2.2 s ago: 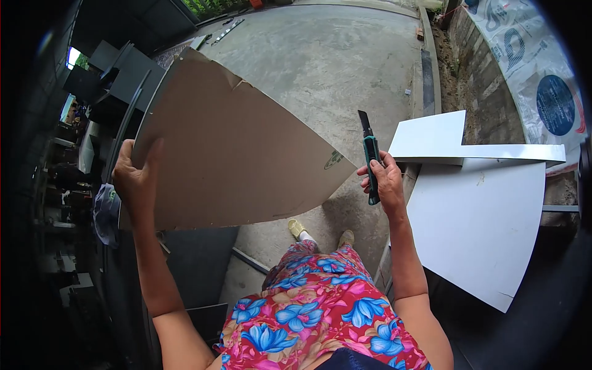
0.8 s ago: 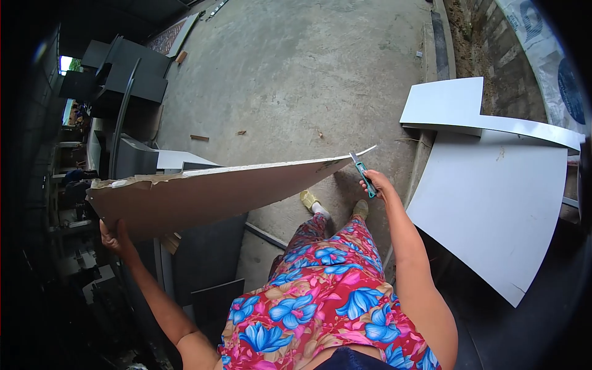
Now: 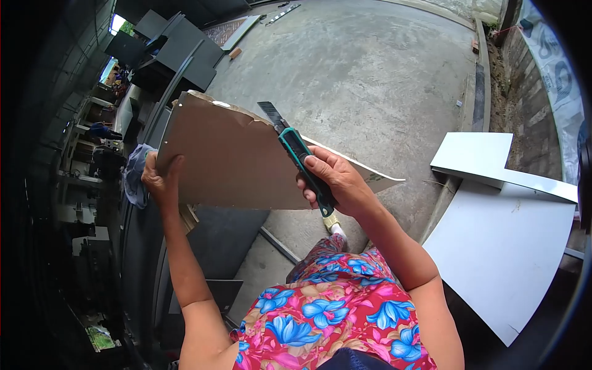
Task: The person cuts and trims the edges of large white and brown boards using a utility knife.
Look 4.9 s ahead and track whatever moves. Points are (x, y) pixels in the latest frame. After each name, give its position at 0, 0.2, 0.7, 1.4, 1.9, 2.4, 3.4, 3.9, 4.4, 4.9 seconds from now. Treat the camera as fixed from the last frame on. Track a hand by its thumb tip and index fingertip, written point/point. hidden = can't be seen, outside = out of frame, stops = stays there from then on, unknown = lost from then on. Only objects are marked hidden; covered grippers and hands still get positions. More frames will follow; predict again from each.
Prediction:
green and black utility knife: (298, 155) (352, 183) (372, 197) (389, 190) (320, 191) (353, 176) (372, 200) (404, 179) (438, 138) (409, 169)
large brown plasterboard sheet: (245, 162) (257, 172) (256, 197) (254, 209) (250, 200) (257, 206) (272, 242) (308, 220) (367, 175) (439, 103)
left hand: (180, 154)/(168, 160) (170, 162)/(163, 163) (139, 190)/(142, 185) (133, 211)/(137, 205) (144, 200)/(148, 196) (145, 210)/(149, 208) (169, 273)/(164, 268) (193, 251)/(199, 251) (275, 235)/(277, 237) (337, 126)/(335, 116)
right hand: (311, 157)/(296, 155) (359, 185)/(353, 187) (377, 202)/(372, 197) (388, 197)/(393, 191) (325, 210)/(329, 189) (354, 189)/(354, 181) (358, 205)/(359, 209) (390, 183)/(391, 187) (415, 145)/(420, 145) (402, 168)/(407, 173)

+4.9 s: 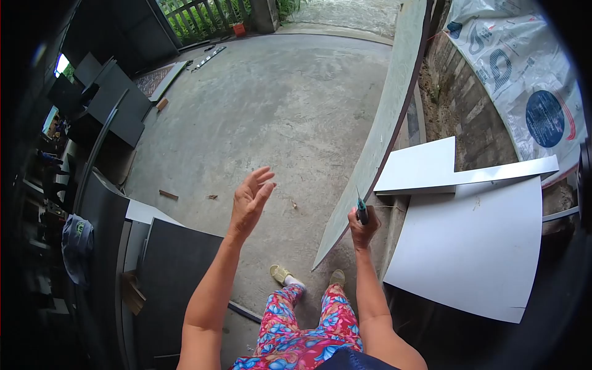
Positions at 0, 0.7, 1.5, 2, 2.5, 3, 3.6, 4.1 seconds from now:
green and black utility knife: (362, 209) (307, 243) (328, 77) (443, 57) (396, 145) (357, 168) (309, 231) (275, 266)
large brown plasterboard sheet: (384, 129) (325, 98) (285, 179) (299, 211) (265, 214) (269, 204) (191, 244) (164, 307)
left hand: (273, 183)/(268, 168) (321, 15)/outside (174, 182)/(167, 100) (163, 231)/(150, 144) (157, 177)/(140, 128) (269, 82)/(223, 78) (94, 195)/(90, 188) (73, 311)/(73, 307)
right hand: (354, 210)/(360, 214) (308, 250)/(316, 245) (366, 105)/(338, 92) (459, 73)/(440, 66) (407, 147)/(396, 151) (370, 162)/(358, 166) (317, 232)/(308, 231) (279, 268)/(278, 264)

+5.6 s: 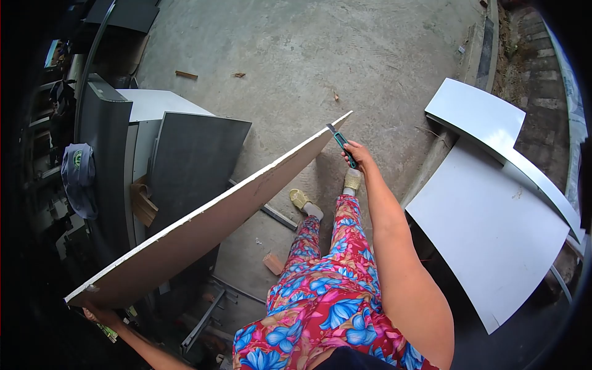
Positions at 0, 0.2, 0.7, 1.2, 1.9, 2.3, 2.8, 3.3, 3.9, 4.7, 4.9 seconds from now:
green and black utility knife: (342, 144) (353, 129) (313, 143) (307, 139) (148, 259) (305, 184) (340, 197) (391, 278) (505, 291) (491, 269) (490, 277)
large brown plasterboard sheet: (208, 222) (208, 220) (203, 216) (193, 231) (141, 257) (144, 275) (159, 306) outside (435, 359) (357, 267) (353, 245)
left hand: (85, 300)/(85, 288) (80, 303)/(80, 289) (74, 289)/(78, 280) (82, 297)/(85, 288) (74, 276)/(73, 266) (80, 285)/(78, 275) (92, 307)/(91, 299) outside unknown
right hand: (344, 144)/(343, 141) (353, 136)/(358, 128) (311, 160)/(321, 142) (302, 156)/(314, 140) (165, 274)/(154, 242) (313, 185)/(310, 187) (340, 205)/(342, 197) (371, 295)/(383, 273) (486, 301)/(509, 271) (507, 255)/(497, 251) (502, 263)/(493, 257)

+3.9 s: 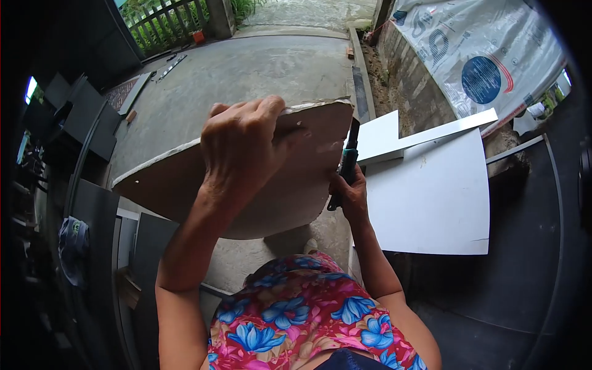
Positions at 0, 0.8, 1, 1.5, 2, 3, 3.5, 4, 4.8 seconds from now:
green and black utility knife: (348, 165) (326, 165) (322, 165) (292, 192) (308, 233) outside hidden hidden hidden
large brown plasterboard sheet: (273, 180) (234, 159) (234, 163) (208, 181) (218, 191) (388, 278) outside outside outside
left hand: (300, 133)/(278, 116) (175, 184)/(140, 193) (172, 192)/(166, 189) (139, 196)/(144, 189) (144, 190)/(152, 182) (230, 158)/(251, 144) (518, 359)/(523, 322) (517, 349)/(518, 332) unknown
right hand: (332, 175)/(337, 155) (319, 149)/(320, 156) (313, 151)/(315, 158) (272, 199)/(279, 202) (285, 242)/(293, 241) (384, 369)/(383, 366) unknown

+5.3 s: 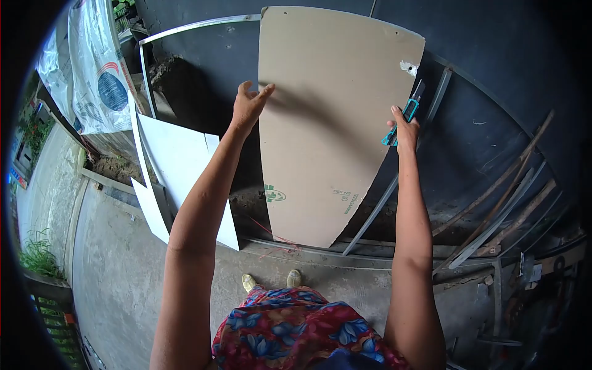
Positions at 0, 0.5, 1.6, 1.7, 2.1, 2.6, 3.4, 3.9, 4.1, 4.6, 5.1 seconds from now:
green and black utility knife: (405, 116) (405, 122) (254, 224) (251, 221) (236, 209) (245, 214) (181, 218) (173, 208) (173, 211) (163, 239) (114, 301)
large brown plasterboard sheet: (326, 120) (304, 164) stops
L-shaped white panel: (148, 185) (148, 185) (148, 185) (148, 185) (148, 185) (148, 185) (153, 170) (119, 191) (107, 233) (125, 307) (132, 320)
left hand: (273, 85)/(251, 85) (218, 178)/(215, 177) (184, 129)/(189, 126) (184, 131)/(188, 127) (184, 135)/(188, 124) (153, 156)/(144, 144) (135, 127)/(130, 122) (89, 167)/(86, 168) (73, 213)/(71, 214) (72, 296)/(78, 305) (82, 327)/(86, 338)
right hand: (393, 106)/(394, 109) (396, 112)/(404, 110) (245, 229)/(250, 224) (241, 226)/(246, 221) (228, 213)/(232, 208) (237, 221)/(241, 216) (175, 222)/(179, 220) (169, 213)/(172, 210) (169, 219)/(172, 215) (162, 248)/(164, 244) (112, 301)/(114, 300)

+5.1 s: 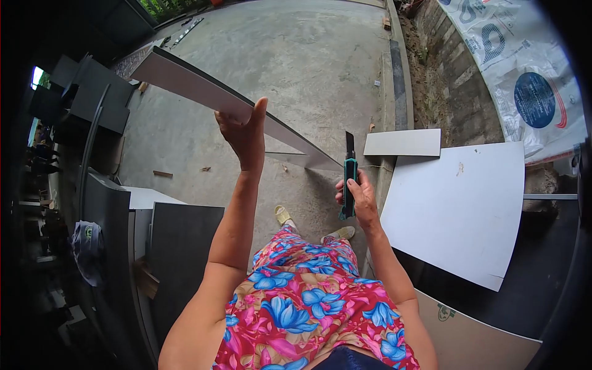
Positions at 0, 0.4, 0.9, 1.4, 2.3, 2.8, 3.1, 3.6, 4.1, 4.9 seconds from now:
green and black utility knife: (350, 178) (250, 150) (314, 163) (163, 66) (223, 115) (302, 122) (206, 99) (311, 144) (256, 107) (289, 193)
L-shaped white panel: (282, 134) (245, 127) (231, 126) (213, 88) (223, 105) (230, 110) (217, 98) (229, 96) (211, 135) (216, 179)
left hand: (265, 100)/(238, 104) (212, 97)/(199, 107) (187, 96)/(183, 108) (182, 90)/(196, 78) (120, 70)/(121, 74) (116, 76)/(116, 79) (125, 59)/(125, 67) (136, 46)/(128, 56) (110, 79)/(116, 83) (105, 146)/(110, 135)
right hand: (351, 179)/(347, 171) (252, 146)/(244, 145) (313, 158)/(313, 160) (157, 58)/(163, 63) (219, 112)/(229, 98) (299, 117)/(303, 113) (207, 94)/(207, 79) (307, 137)/(311, 132) (254, 102)/(257, 92) (286, 188)/(282, 186)

